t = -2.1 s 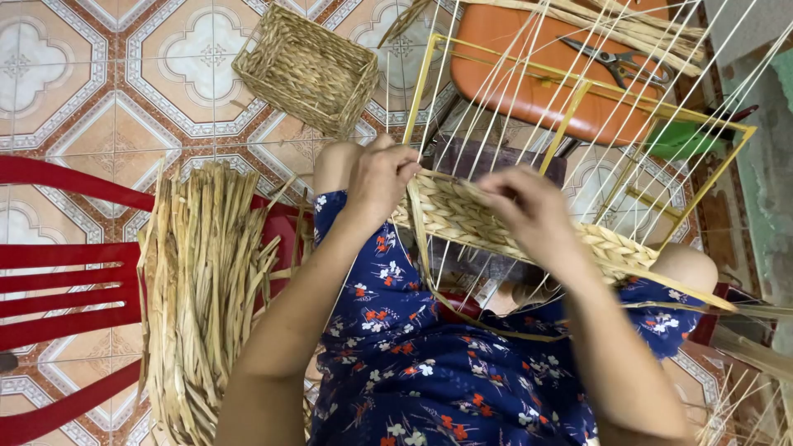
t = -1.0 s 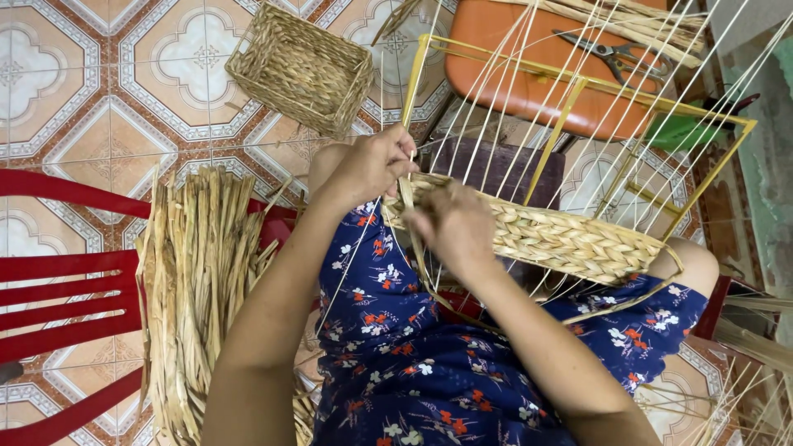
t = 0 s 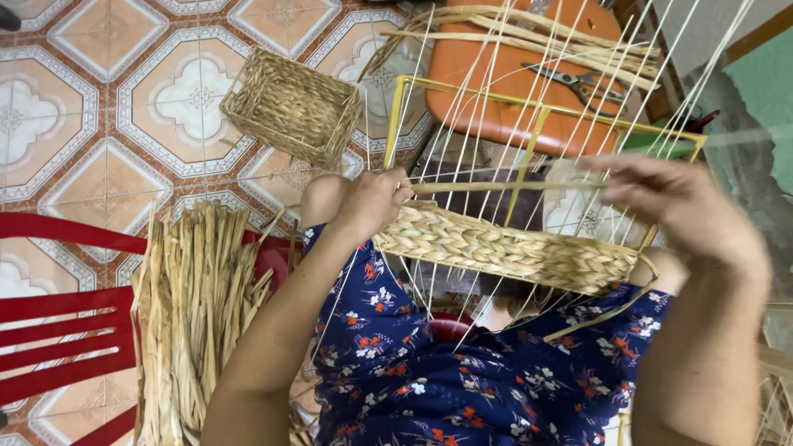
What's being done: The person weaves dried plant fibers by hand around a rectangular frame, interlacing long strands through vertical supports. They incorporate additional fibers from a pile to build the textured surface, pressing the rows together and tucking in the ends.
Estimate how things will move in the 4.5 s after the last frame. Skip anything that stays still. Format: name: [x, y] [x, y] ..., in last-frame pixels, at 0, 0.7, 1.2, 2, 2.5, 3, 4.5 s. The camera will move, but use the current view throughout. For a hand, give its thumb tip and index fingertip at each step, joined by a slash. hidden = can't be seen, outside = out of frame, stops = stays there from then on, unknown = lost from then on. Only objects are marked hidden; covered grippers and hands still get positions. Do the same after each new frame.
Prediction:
long dried fiber weaving strand: [570, 186] [557, 147] [560, 175] [546, 244] [548, 241] [531, 196] [557, 188]
left hand: [411, 190]/[404, 191] [406, 187]/[405, 187] [414, 194]/[412, 196] [401, 183]/[402, 173] [418, 178]/[422, 155] [419, 195]/[424, 193] [429, 196]/[434, 192]
right hand: [615, 189]/[596, 168] [432, 189]/[431, 180] [484, 184]/[472, 158] [431, 231]/[441, 207] [434, 214]/[442, 205] [448, 200]/[453, 194] [534, 213]/[514, 212]

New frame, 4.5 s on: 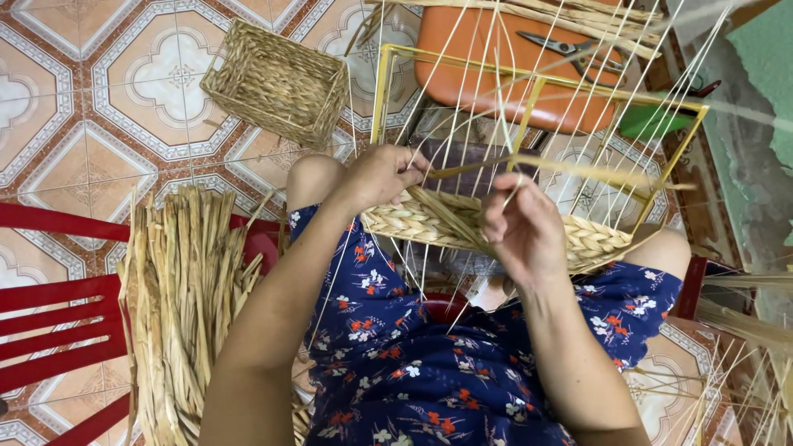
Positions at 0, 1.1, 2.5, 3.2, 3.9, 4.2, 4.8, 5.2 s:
long dried fiber weaving strand: [551, 166] [561, 217] [547, 160] [550, 221] [590, 192] [581, 151] [604, 172] [574, 231]
left hand: [421, 178]/[426, 173] [433, 170]/[430, 169] [423, 167]/[426, 168] [423, 139]/[426, 144] [455, 190]/[455, 189] [448, 181]/[442, 180] [458, 182]/[455, 183] [461, 169]/[464, 174]
right hand: [528, 192]/[508, 192] [512, 197]/[516, 195] [508, 134]/[493, 140] [508, 206]/[515, 205] [603, 195]/[598, 192] [489, 195]/[478, 176] [546, 168]/[527, 162] [521, 217]/[528, 216]

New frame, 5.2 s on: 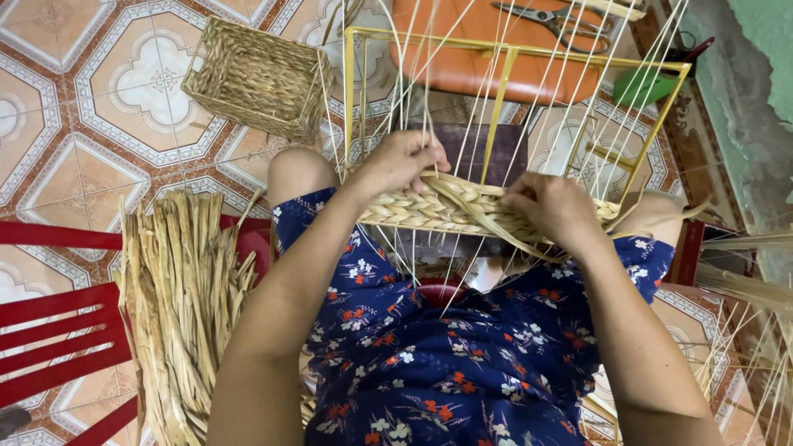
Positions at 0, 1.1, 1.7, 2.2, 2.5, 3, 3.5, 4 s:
long dried fiber weaving strand: [558, 211] [543, 190] [591, 174] [518, 252] [612, 203] [526, 265] [503, 240] [512, 245]
left hand: [439, 158]/[443, 162] [441, 167]/[437, 169] [441, 169]/[443, 165] [440, 170]/[445, 168] [442, 168]/[443, 171] [443, 172]/[446, 173] [449, 172]/[449, 178] [458, 160]/[460, 169]
right hand: [505, 201]/[512, 199] [474, 163]/[478, 149] [475, 141]/[473, 120] [513, 186]/[506, 189] [562, 162]/[544, 170] [466, 162]/[467, 151] [499, 165]/[486, 154] [503, 201]/[512, 200]

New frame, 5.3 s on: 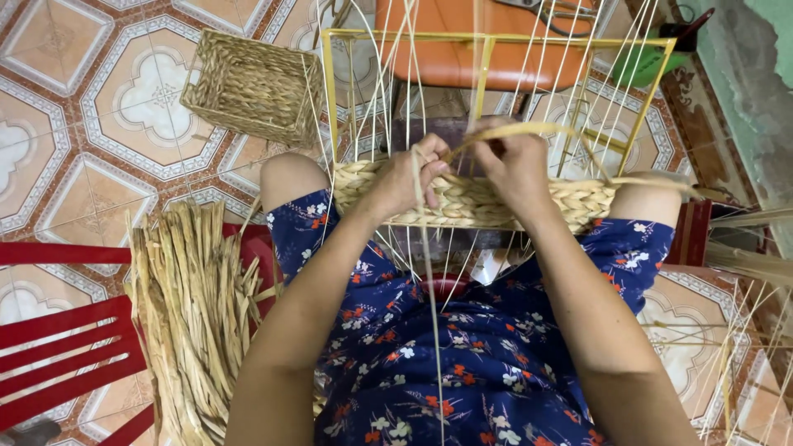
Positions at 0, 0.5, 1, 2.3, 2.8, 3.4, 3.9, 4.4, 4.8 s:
long dried fiber weaving strand: [551, 129] [564, 99] [560, 190] hidden hidden hidden hidden hidden hidden
left hand: [444, 161]/[443, 158] [461, 163]/[456, 172] [464, 157]/[463, 160] [465, 175]/[454, 172] [474, 167]/[476, 166] [420, 143]/[428, 131] [485, 169]/[490, 168] [484, 165]/[481, 165] [493, 164]/[493, 166]
right hand: [474, 144]/[470, 141] [554, 130]/[553, 93] [552, 195]/[565, 191] [461, 154]/[461, 147] [491, 135]/[490, 108] [663, 192]/[641, 186] [579, 175]/[583, 154] [536, 116]/[532, 119] [590, 175]/[579, 170]

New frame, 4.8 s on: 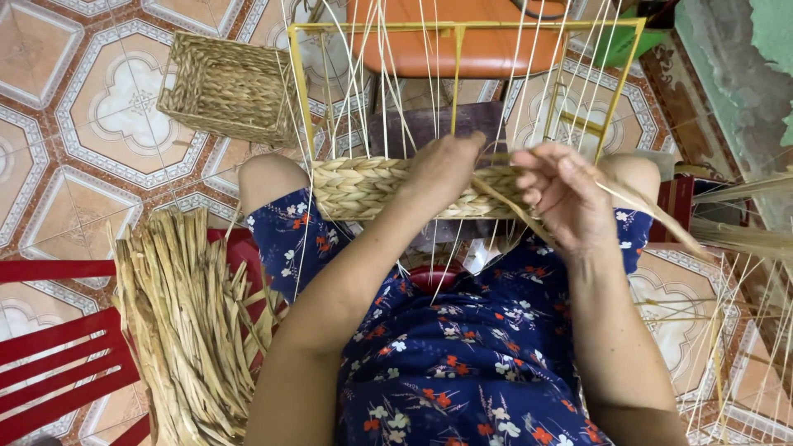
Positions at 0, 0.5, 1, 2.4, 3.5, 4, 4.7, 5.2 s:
yellow rectangular frame with woven fiber panel: [454, 161] [452, 164] [448, 163] [430, 163] [448, 161] stops
long dried fiber strand: hidden hidden [128, 216] [371, 209] [756, 354] [594, 208] [597, 196] [601, 195]
left hand: [470, 155]/[470, 158] [469, 145]/[475, 142] [108, 246]/[107, 236] [342, 262]/[356, 259] [320, 182]/[311, 159] [471, 164]/[466, 150] [469, 181]/[466, 183] [478, 155]/[470, 157]
right hand: [562, 160]/[551, 156] [531, 177]/[551, 177] [613, 168]/[626, 150] [562, 178]/[566, 158] [768, 244]/[760, 234] [497, 174]/[500, 170] [489, 168]/[486, 153] [498, 182]/[511, 172]

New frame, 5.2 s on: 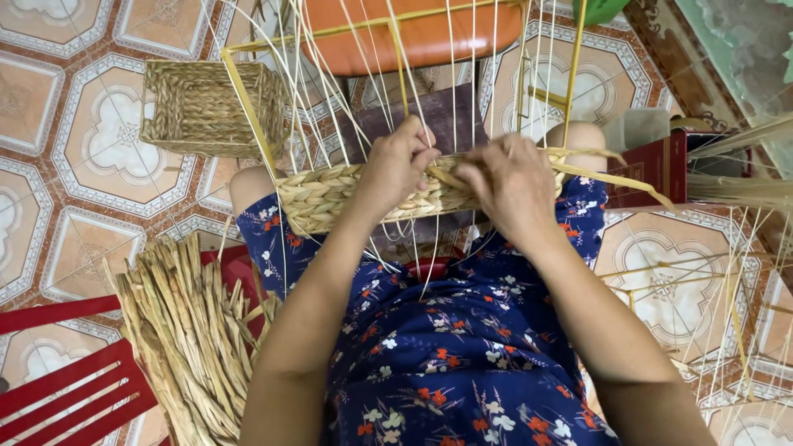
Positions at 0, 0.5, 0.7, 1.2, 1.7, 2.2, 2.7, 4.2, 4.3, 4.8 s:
long dried fiber strand: [564, 170] [578, 172] [572, 186] hidden hidden hidden hidden hidden hidden hidden
left hand: [436, 146]/[430, 149] [441, 154]/[439, 156] [440, 157]/[441, 160] [433, 154]/[436, 156] [453, 149]/[457, 152] [450, 151]/[441, 121] [469, 164]/[472, 162] [435, 138]/[442, 133] [461, 155]/[460, 122] [473, 145]/[468, 147]
right hand: [459, 171]/[471, 159] [484, 158]/[466, 146] [462, 126]/[458, 123] [490, 115]/[481, 122] [504, 154]/[513, 147] [493, 196]/[505, 176] [516, 163]/[517, 158] [531, 161]/[550, 156] [499, 197]/[515, 179] [509, 155]/[514, 147]

